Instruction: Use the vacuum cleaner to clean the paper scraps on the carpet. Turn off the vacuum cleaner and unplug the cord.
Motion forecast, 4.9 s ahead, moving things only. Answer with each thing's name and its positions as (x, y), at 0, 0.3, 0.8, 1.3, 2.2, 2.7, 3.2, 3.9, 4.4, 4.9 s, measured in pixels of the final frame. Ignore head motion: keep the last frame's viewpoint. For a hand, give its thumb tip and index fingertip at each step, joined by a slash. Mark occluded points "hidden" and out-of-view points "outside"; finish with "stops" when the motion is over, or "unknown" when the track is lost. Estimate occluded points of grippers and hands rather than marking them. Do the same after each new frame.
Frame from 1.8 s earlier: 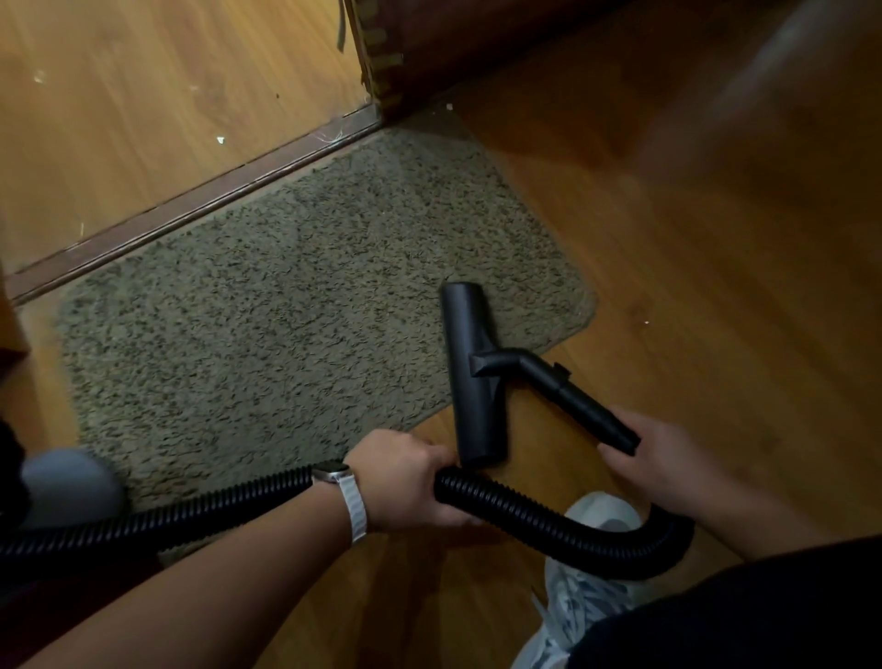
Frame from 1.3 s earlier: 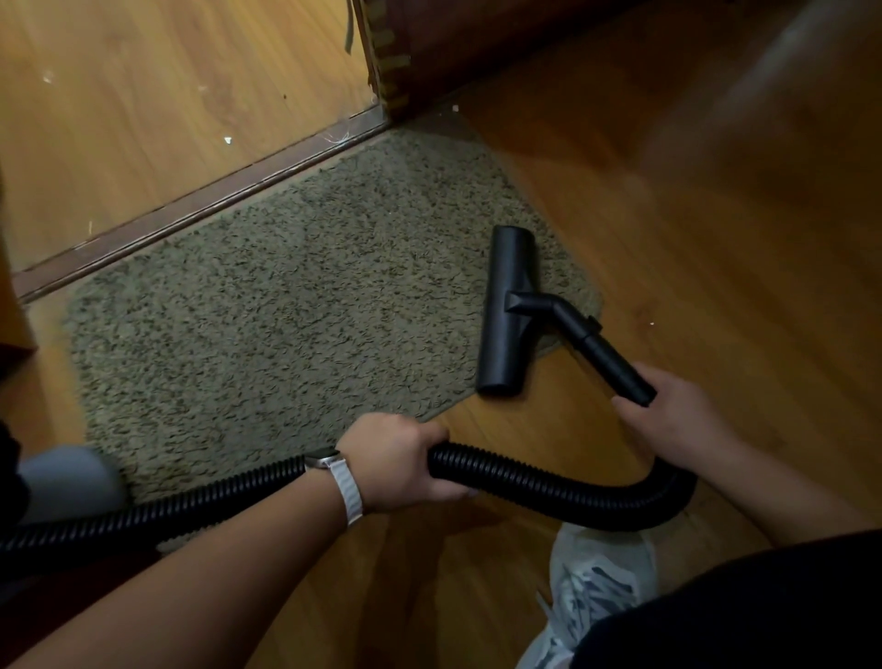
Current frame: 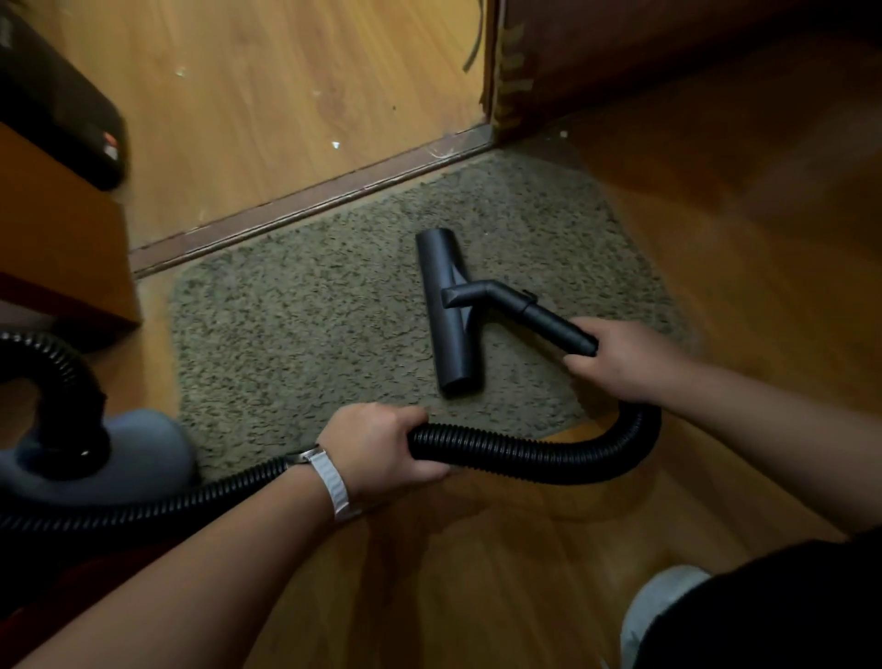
black vacuum hose with floor nozzle: (537, 462) (444, 452) (448, 380) (472, 428) outside stops
left hand: (457, 465)/(413, 430) (358, 468)/(329, 436) (375, 405)/(327, 387) (384, 436)/(338, 408) (292, 516)/(262, 460) outside outside outside outside outside
right hand: (564, 354)/(563, 338) (451, 354)/(454, 342) (507, 282)/(511, 270) (494, 336)/(494, 324) (417, 365)/(392, 321) outside outside outside outside outside

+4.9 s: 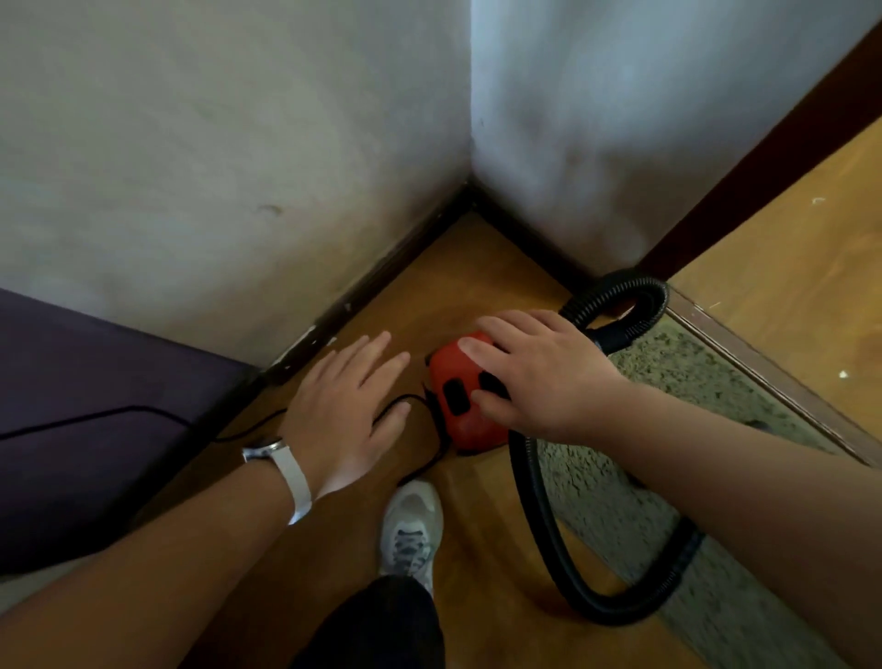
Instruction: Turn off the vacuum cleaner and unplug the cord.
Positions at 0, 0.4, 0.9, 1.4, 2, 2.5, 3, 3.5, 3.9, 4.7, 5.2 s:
black power cord with plug: (152, 411) (152, 411) (152, 411) (152, 411) (152, 411) (97, 330) (146, 432) (136, 537) (256, 460) (298, 372) (315, 295)
left hand: (402, 403)/(400, 354) (270, 350)/(279, 312) (112, 311)/(150, 280) outside unknown
right hand: (474, 394)/(470, 346) (394, 329)/(405, 271) (266, 288)/(300, 216) outside outside outside outside outside/(10, 516) outside outside (358, 372)/(374, 412)

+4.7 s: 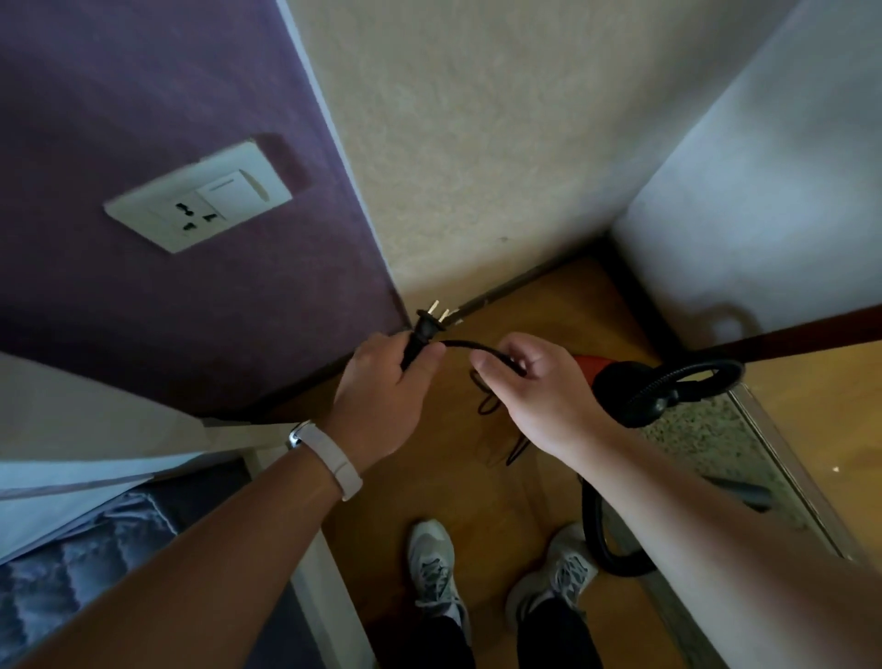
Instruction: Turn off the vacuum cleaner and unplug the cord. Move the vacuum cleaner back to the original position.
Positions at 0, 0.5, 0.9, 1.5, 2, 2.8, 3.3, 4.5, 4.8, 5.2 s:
red and black vacuum cleaner: (613, 386) (613, 386) (613, 386) (613, 386) (613, 386) (613, 386) (613, 386) (666, 432) (780, 447) outside
black vacuum hose with floor nozzle: (593, 517) (593, 517) (593, 517) (593, 517) (593, 517) (593, 517) (592, 446) (760, 481) outside outside
black power cord with plug: (455, 343) (509, 288) (564, 364) (585, 379) (624, 386) (602, 363) (605, 371) (653, 384) (743, 373) outside
left hand: (435, 334)/(428, 372) (470, 318)/(466, 354) (622, 373)/(617, 376) (666, 378)/(638, 378) (676, 401)/(666, 406) (634, 372)/(632, 370) (636, 390)/(631, 380) (701, 418)/(692, 402) (846, 427)/(840, 409) outside
right hand: (474, 356)/(495, 387) (624, 386)/(644, 409) (599, 431)/(588, 433) (662, 419)/(666, 439) (686, 385)/(691, 391) (651, 426)/(660, 420) (591, 450)/(599, 440) (770, 479)/(779, 484) outside outside

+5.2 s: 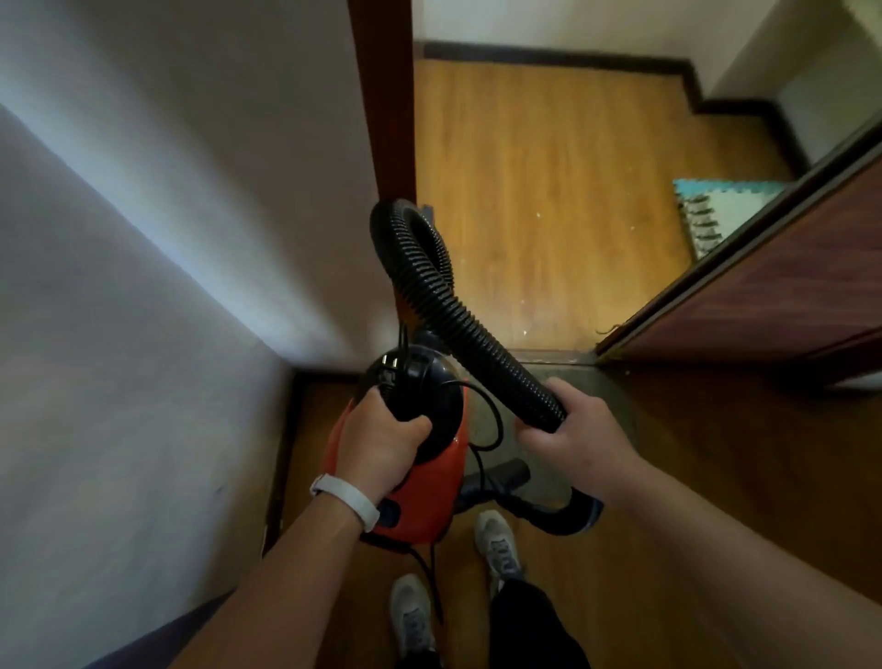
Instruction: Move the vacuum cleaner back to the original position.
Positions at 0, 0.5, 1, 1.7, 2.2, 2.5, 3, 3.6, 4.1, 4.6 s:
red and black vacuum cleaner: (407, 441) (512, 508) outside outside outside outside outside outside outside outside
black vacuum hose with floor nozzle: (531, 403) outside outside hidden hidden hidden hidden hidden hidden hidden
black power cord with plug: (402, 379) (633, 434) outside outside outside outside outside hidden hidden hidden
left hand: (428, 415)/(411, 399) (560, 461)/(556, 435) outside outside outside outside outside outside outside unknown
right hand: (512, 431)/(518, 410) outside outside unknown

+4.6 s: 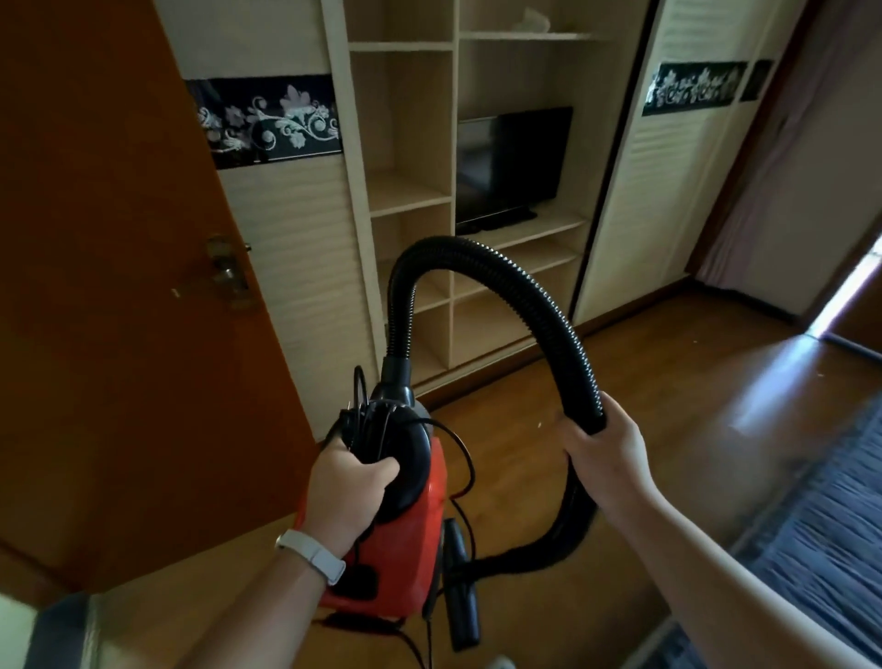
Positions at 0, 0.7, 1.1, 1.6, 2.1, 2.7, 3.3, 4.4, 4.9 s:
red and black vacuum cleaner: (383, 510) (510, 317) (558, 285) (587, 238) (639, 225) (714, 209) (749, 202) (881, 183) outside
black vacuum hose with floor nozzle: (582, 400) (636, 265) (678, 249) (704, 220) (750, 210) (828, 195) (850, 191) outside outside
black power cord with plug: (471, 476) (563, 307) (607, 279) (631, 239) (682, 227) (758, 211) (786, 204) outside outside
left hand: (383, 473)/(374, 472) (512, 296)/(505, 292) (561, 269)/(558, 264) (599, 228)/(597, 223) (652, 213)/(649, 213) (728, 198)/(725, 194) (763, 195)/(762, 192) outside outside
right hand: (558, 424)/(565, 421) (620, 283)/(624, 278) (659, 260)/(665, 259) (687, 227)/(691, 228) (732, 215)/(736, 221) (809, 198)/(813, 202) (833, 195)/(835, 199) outside outside

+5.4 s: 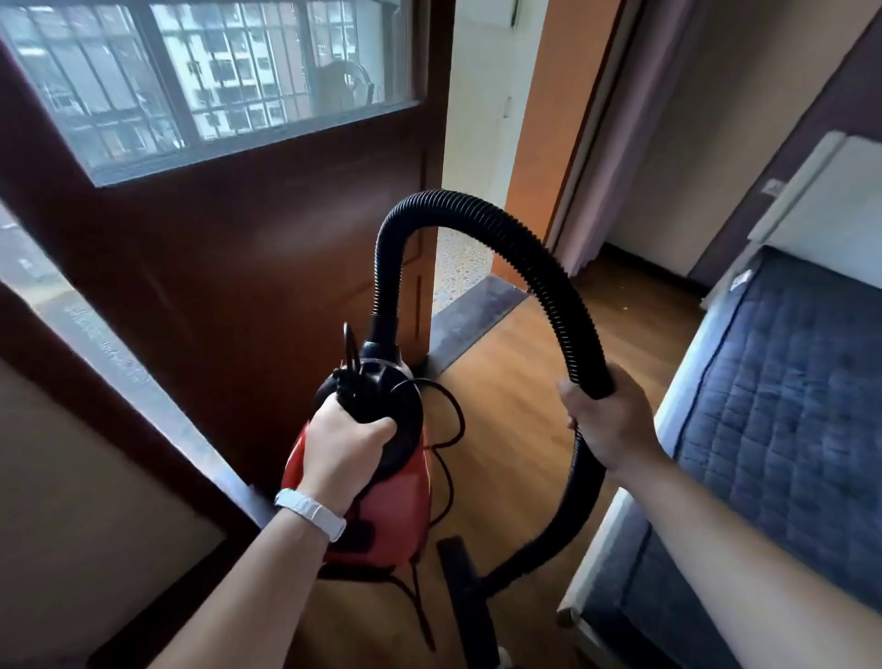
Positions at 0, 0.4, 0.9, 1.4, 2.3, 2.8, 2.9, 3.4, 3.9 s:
red and black vacuum cleaner: (369, 469) (418, 395) (490, 275) (517, 255) (567, 187) (611, 157) (616, 156) (648, 146) (683, 144)
black vacuum hose with floor nozzle: (586, 361) (581, 315) (630, 247) (644, 227) (672, 178) (705, 146) (708, 144) (737, 141) (767, 138)
black power cord with plug: (460, 430) (490, 376) (548, 271) (569, 255) (605, 194) (645, 163) (649, 161) (679, 151) (713, 149)
left hand: (388, 425)/(379, 413) (430, 363)/(426, 352) (498, 258)/(500, 241) (527, 239)/(522, 238) (576, 180)/(576, 175) (617, 152)/(618, 144) (623, 148)/(623, 141) (658, 144)/(658, 138) (691, 141)/(691, 135)
right hand: (559, 381)/(573, 389) (559, 328)/(571, 336) (610, 255)/(617, 261) (626, 236)/(632, 239) (657, 183)/(661, 183) (692, 150)/(695, 151) (695, 149)/(698, 149) (724, 146)/(726, 147) (753, 143)/(756, 142)

